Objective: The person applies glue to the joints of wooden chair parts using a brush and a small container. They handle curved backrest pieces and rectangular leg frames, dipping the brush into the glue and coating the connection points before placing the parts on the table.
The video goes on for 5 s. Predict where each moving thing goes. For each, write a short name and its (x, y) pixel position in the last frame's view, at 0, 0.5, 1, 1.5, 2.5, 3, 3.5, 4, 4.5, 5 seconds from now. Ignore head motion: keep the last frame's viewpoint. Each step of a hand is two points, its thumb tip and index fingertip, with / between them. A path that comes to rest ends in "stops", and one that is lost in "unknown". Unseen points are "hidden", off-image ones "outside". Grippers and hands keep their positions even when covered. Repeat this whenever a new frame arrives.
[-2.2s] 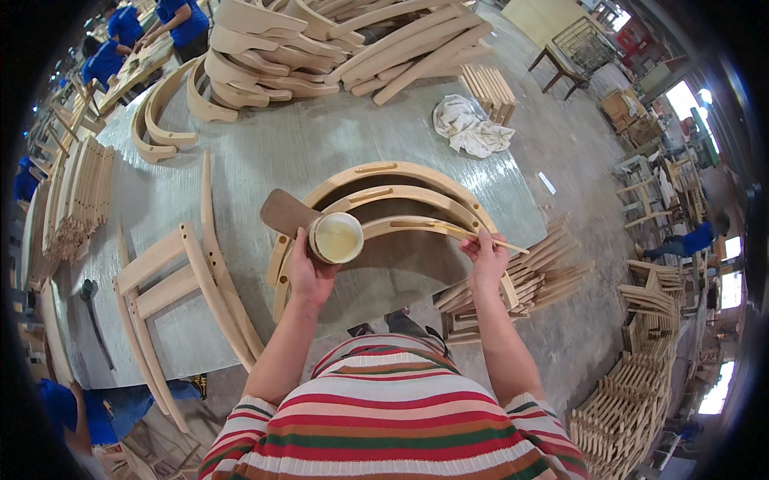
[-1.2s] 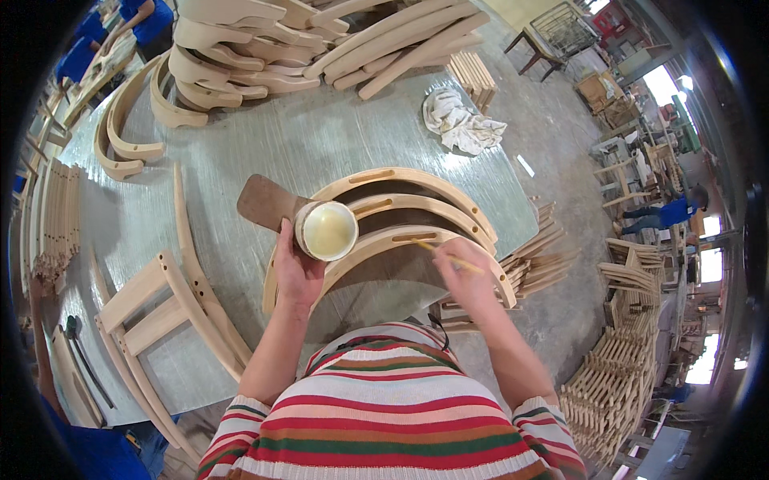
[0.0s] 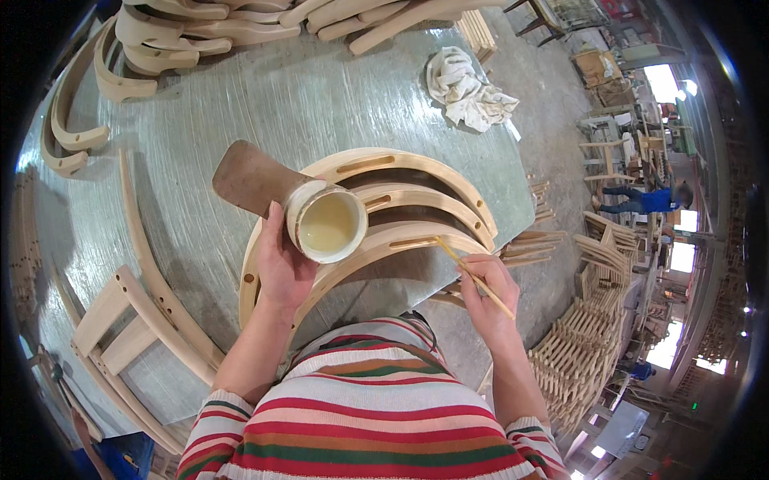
glue cup with brown handle: (322, 220) (322, 223) (322, 227) (324, 227) (380, 253) (338, 230) (330, 228) (341, 250) (287, 281) (340, 252)
thin wooden glue brush: (475, 277) (471, 284) (462, 291) (463, 284) (427, 253) (492, 265) (464, 277) (425, 291) (460, 272) (491, 272)
right hand: (468, 272)/(471, 271) (470, 288)/(464, 281) (456, 293)/(452, 288) (457, 281)/(453, 273) (467, 260)/(465, 261) (496, 262)/(495, 264) (459, 274)/(463, 272) (415, 286)/(421, 286) (455, 271)/(460, 273) (490, 277)/(492, 276)

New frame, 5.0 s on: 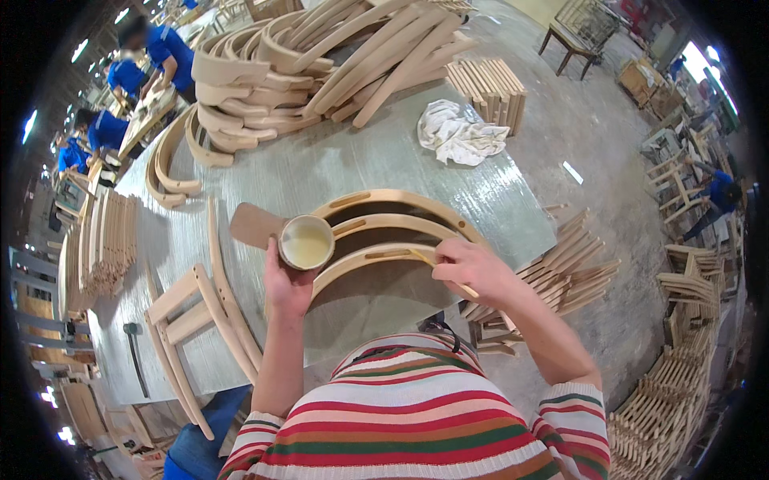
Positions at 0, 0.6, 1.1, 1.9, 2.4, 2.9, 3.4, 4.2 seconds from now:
glue cup with brown handle: (302, 241) (482, 174) stops
thin wooden glue brush: (445, 272) (526, 225) (488, 218) hidden hidden hidden hidden hidden
left hand: (271, 241)/(293, 226) (468, 157)/(469, 165) (313, 212)/(309, 210) (275, 387)/(279, 387) (259, 378)/(265, 382) (277, 380)/(283, 376) (291, 375)/(280, 380) (285, 391)/(269, 389)
right hand: (447, 279)/(443, 275) (548, 247)/(542, 243) (511, 217)/(501, 217) (333, 261)/(324, 256) (241, 298)/(252, 289) (239, 293)/(249, 290) (233, 297)/(238, 293) (221, 303)/(227, 301)

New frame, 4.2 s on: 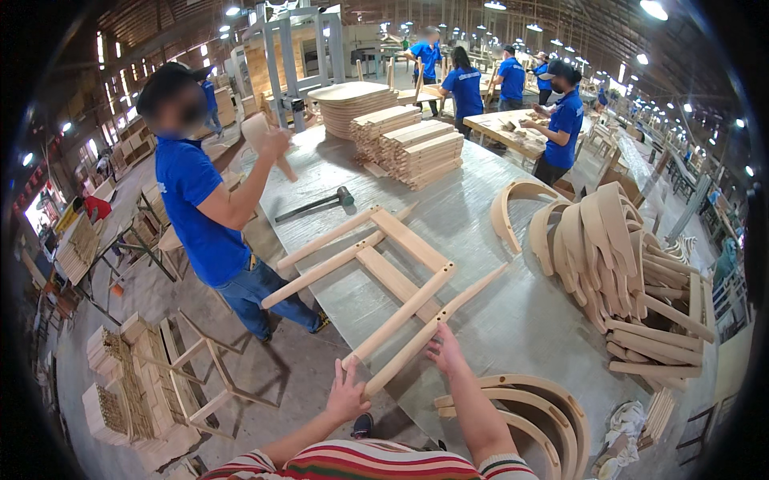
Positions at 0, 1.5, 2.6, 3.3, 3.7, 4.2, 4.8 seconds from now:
curved wooden backrest: (531, 430) (531, 430) (539, 419) (499, 136) (486, 166) stops
curved wooden backrest: (547, 407) (547, 407) (547, 391) (477, 131) (465, 163) stops
curved wooden backrest: (558, 391) (558, 391) (558, 391) (558, 391) (558, 391) (560, 397) (601, 265)
wooden chair leg frame: (394, 276) (339, 222) stops
left hand: (369, 403)/(363, 386) (403, 349)/(410, 331) (437, 414)/(436, 391) (466, 214)/(447, 213) (478, 211)/(454, 213) (476, 382)/(484, 363) (509, 335)/(508, 328)
right hand: (440, 322)/(436, 322) (552, 459)/(556, 455) outside (621, 360)/(635, 338) (599, 422)/(608, 414) outside/(544, 479) (512, 473)/(514, 470)

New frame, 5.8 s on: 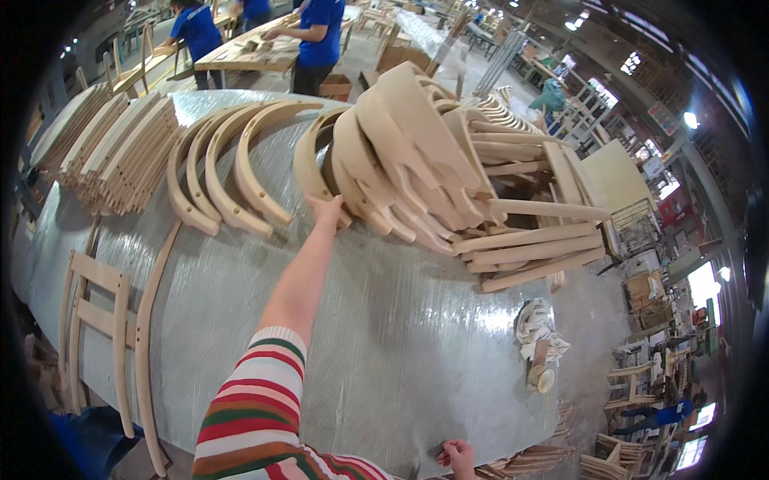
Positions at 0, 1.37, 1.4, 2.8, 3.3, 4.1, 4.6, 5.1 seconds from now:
thin wooden glue brush: hidden hidden hidden (531, 390) (559, 379) (526, 392) (462, 460) (413, 469)
curved wooden backrest: (308, 140) (298, 106) (295, 104) (440, 373) (434, 372) (428, 371) (446, 400) (443, 415)
left hand: (344, 197)/(311, 196) (317, 159)/(292, 160) (317, 157)/(291, 158) (341, 448)/(335, 430) (352, 463)/(336, 446) (342, 463)/(324, 441) (362, 473)/(351, 450) (364, 473)/(356, 449)
right hand: (446, 444)/(443, 445) (449, 439)/(443, 443) (450, 439)/(445, 443) (541, 399)/(534, 397) (562, 377)/(561, 376) (548, 383)/(546, 389) (470, 458)/(468, 457) (408, 471)/(414, 468)

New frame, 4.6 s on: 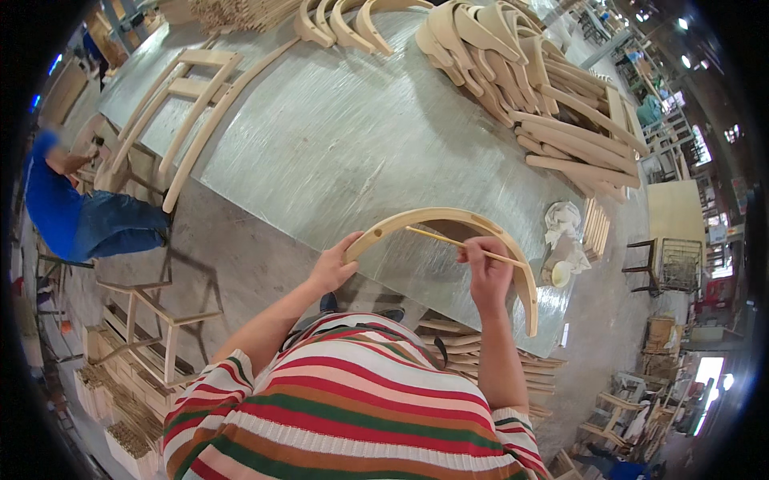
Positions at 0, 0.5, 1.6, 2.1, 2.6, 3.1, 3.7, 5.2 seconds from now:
thin wooden glue brush: (464, 246) (413, 232) (454, 228) (593, 299) (584, 282) (573, 294) (563, 298) (551, 306)
curved wooden backrest: (466, 217) (459, 213) (455, 216) (461, 217) (446, 212) (449, 214) (444, 208) (456, 211)
left hand: (355, 265)/(359, 235) (358, 262)/(365, 230) (355, 259)/(353, 237) (347, 253)/(338, 236) (340, 248)/(332, 236) (343, 254)/(330, 239) (337, 245)/(329, 230) (343, 248)/(332, 238)
right hand: (472, 245)/(470, 247) (408, 229)/(414, 234) (462, 222)/(462, 226) (600, 299)/(595, 302) (589, 280)/(587, 284) (581, 297)/(577, 296) (569, 306)/(564, 306) (547, 303)/(553, 306)

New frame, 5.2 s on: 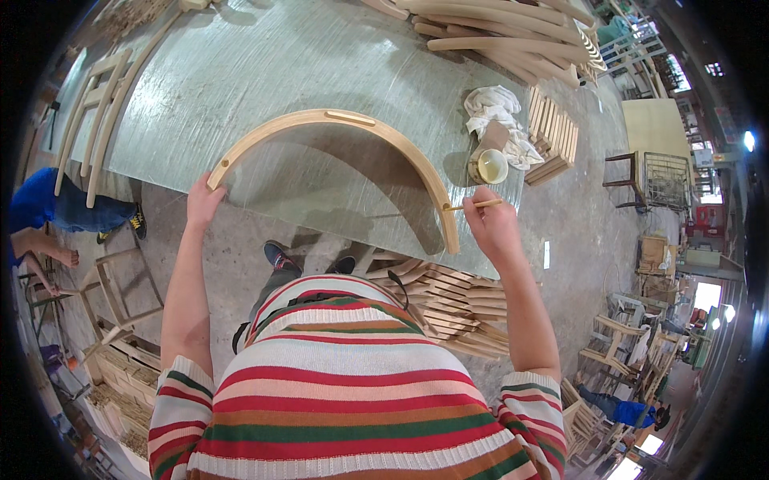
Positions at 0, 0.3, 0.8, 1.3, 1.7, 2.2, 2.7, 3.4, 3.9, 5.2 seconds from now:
thin wooden glue brush: (473, 205) (472, 205) (471, 207) (533, 149) (538, 163) (529, 190) (517, 186) (224, 142) (229, 151) (220, 157)
curved wooden backrest: (346, 118) (345, 118) (344, 117) (352, 118) (352, 121) (348, 122) (363, 118) (348, 118) (326, 117) (312, 117)
left hand: (223, 186)/(215, 180) (224, 187)/(215, 181) (222, 187)/(215, 178) (228, 189)/(220, 179) (227, 188)/(219, 178) (225, 187)/(217, 179) (234, 184)/(226, 172) (239, 187)/(236, 179) (239, 188)/(236, 180) (244, 193)/(239, 185)
right hand: (467, 202)/(477, 206) (464, 203)/(475, 208) (462, 202)/(473, 208) (536, 142)/(535, 150) (538, 157)/(538, 166) (538, 185)/(532, 190) (523, 200)/(520, 201) (218, 145)/(226, 142) (223, 151)/(231, 151) (216, 156)/(223, 155)

